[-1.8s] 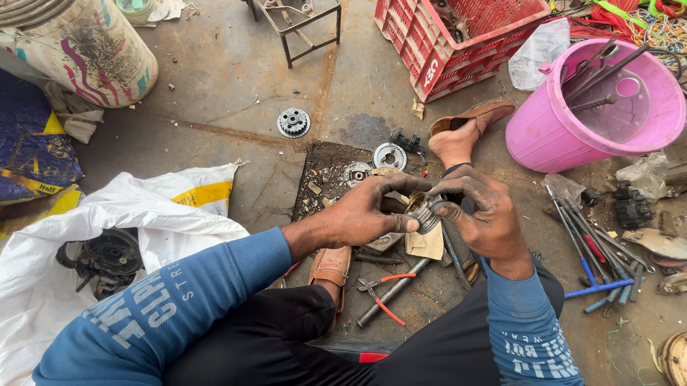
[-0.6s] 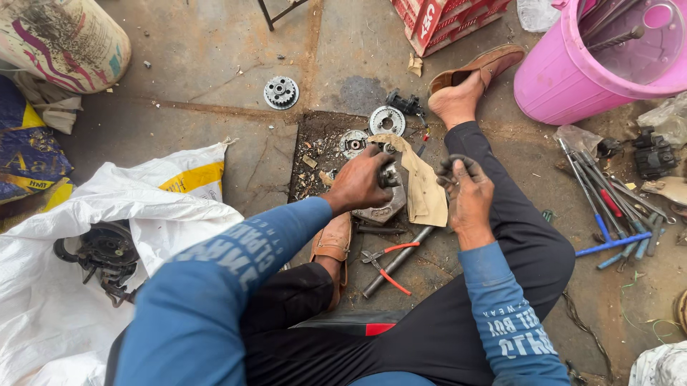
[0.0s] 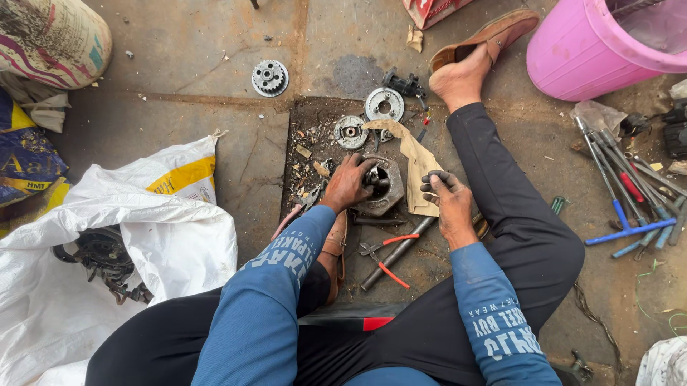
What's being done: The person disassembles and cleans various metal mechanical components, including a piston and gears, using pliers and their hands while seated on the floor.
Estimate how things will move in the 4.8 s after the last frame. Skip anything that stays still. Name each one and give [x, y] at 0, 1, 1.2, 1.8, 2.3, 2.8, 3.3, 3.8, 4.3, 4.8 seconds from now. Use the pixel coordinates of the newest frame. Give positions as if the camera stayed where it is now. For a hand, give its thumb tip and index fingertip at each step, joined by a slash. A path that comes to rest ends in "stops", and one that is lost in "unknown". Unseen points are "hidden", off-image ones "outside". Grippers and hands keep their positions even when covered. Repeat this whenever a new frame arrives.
pink plastic bucket: [606, 45] [606, 45] [606, 45] [606, 45] [606, 45] [606, 45] outside [671, 46] [563, 68] [563, 68]
left hand: [368, 192]/[374, 160] [370, 193]/[364, 155] [370, 174]/[352, 138] [261, 188]/[269, 163] [277, 200]/[289, 175] [275, 194]/[284, 170] [281, 187]/[288, 164] [288, 185]/[298, 160] [267, 182]/[265, 170] [278, 231]/[277, 211]
right hand: [433, 180]/[430, 176] [441, 175]/[438, 173] [448, 175]/[446, 173] [385, 244]/[387, 237] [392, 224]/[399, 218] [600, 179]/[607, 155] [621, 85]/[645, 59] [599, 86]/[622, 70] [543, 109]/[577, 79] [451, 173]/[443, 159]

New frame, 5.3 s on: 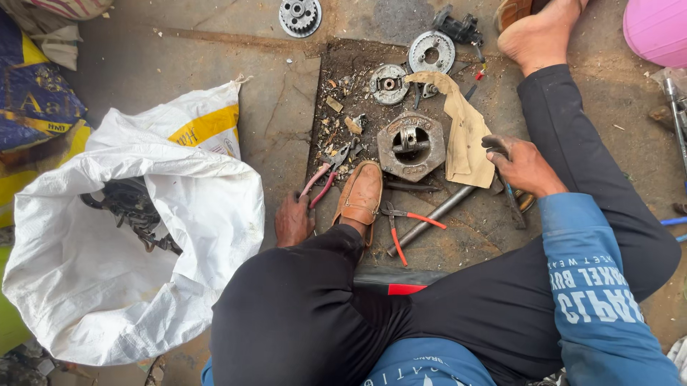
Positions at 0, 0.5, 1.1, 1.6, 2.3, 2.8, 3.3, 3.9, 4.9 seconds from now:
steel-handled hammer: [440, 212] [440, 212] [440, 212] [440, 212] [440, 212] [440, 212] [440, 212] [460, 182] [472, 198]
long steel bolt punch: [307, 216] [307, 216] [292, 226] [323, 193] [389, 122] hidden hidden hidden hidden
torn brown paper piece: [466, 134] [466, 134] [466, 134] [466, 134] [466, 134] [466, 134] [466, 134] [466, 134] [473, 119]
left hand: [313, 214]/[307, 197] [284, 232]/[279, 220] [310, 240]/[294, 243] [297, 224]/[291, 214] [390, 129]/[388, 120] [404, 133]/[410, 126] [427, 134]/[430, 117] [424, 130]/[428, 114] [417, 128]/[421, 114]
right hand: [489, 154]/[486, 139] [482, 142]/[477, 132] [483, 133]/[481, 117] [471, 142]/[469, 124] [466, 155]/[465, 141] [464, 160]/[463, 144] [464, 165]/[470, 162] [426, 202]/[429, 191] [470, 178]/[477, 182]

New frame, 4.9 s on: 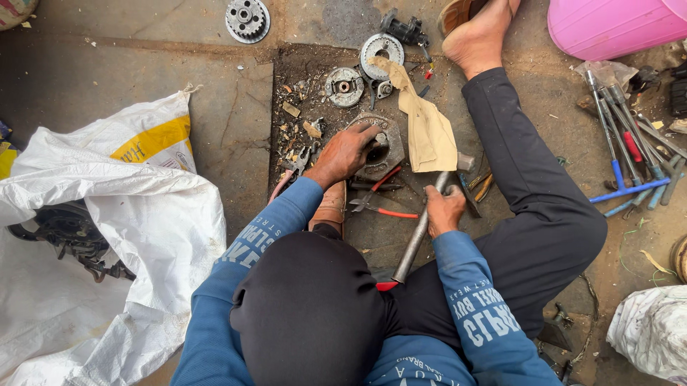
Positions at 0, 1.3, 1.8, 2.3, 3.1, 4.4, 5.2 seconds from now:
steel-handled hammer: [433, 204] [427, 190] [434, 189] [448, 180] [470, 158] [401, 158] [439, 146]
long steel bolt punch: hidden [363, 150] [353, 145] [353, 155] [363, 156] [371, 139] [371, 216]
torn brown paper piece: [428, 129] [417, 115] stops
left hand: [375, 144]/[377, 130] [352, 153]/[371, 138] [361, 143]/[368, 133] [363, 151]/[371, 142] [356, 157]/[371, 140] [355, 149]/[366, 131] [365, 219]/[368, 213]
right hand: [429, 186]/[436, 189] [415, 196]/[427, 192] [414, 196]/[426, 193] [413, 193]/[428, 192] [410, 183]/[423, 173] [413, 190]/[418, 169] [433, 167]/[451, 149]

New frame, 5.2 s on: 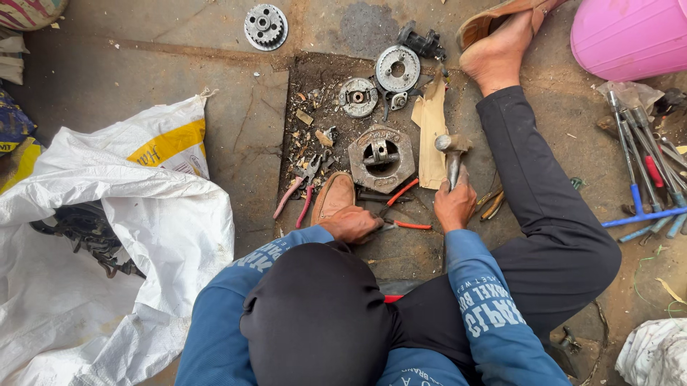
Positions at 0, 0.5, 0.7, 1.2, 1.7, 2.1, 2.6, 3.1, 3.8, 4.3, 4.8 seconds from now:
metal piston: [379, 152] [386, 153] [386, 153] [376, 113] [394, 152] [410, 135] [412, 111] [407, 133] [418, 163] [422, 170] [413, 175]
steel-handled hammer: [453, 166] [446, 181] [444, 183] [455, 197] stops
orange-handled cutting pliers: [394, 212] [394, 212] [394, 212] [391, 208] [394, 211] [436, 164] [447, 165] [458, 174] [440, 231] [438, 235] [437, 238]
long steel bolt punch: [382, 227] [373, 238] stops
left hand: [376, 230]/[379, 224] [382, 169]/[379, 133] [385, 169]/[382, 137] [385, 155]/[388, 95] [392, 217]/[427, 151] [405, 210]/[445, 125] [395, 146]/[440, 114] [426, 193]/[420, 126] [429, 224]/[456, 159] [416, 220]/[467, 174] [413, 218]/[464, 179]
right hand: [446, 181]/[465, 164] [439, 190]/[455, 166] [436, 191]/[452, 170] [411, 216]/[403, 197] [397, 219]/[398, 210] [480, 40]/[499, 16] [476, 36]/[500, 11] [475, 34]/[507, 5] [443, 280]/[417, 244] [443, 281]/[422, 252] [438, 289]/[425, 251]

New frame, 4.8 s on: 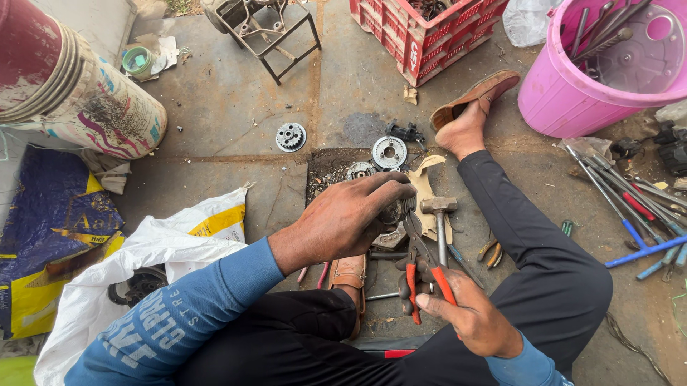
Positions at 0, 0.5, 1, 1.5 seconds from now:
metal piston: [393, 209] [400, 209] [398, 209] [390, 193]
left hand: [385, 229]/[410, 192] [379, 228]/[412, 187] [379, 225]/[410, 189] [391, 224]/[397, 172]
right hand: [426, 304]/[414, 275] [421, 298]/[410, 296] [422, 299]/[408, 297] [432, 290]/[410, 267]

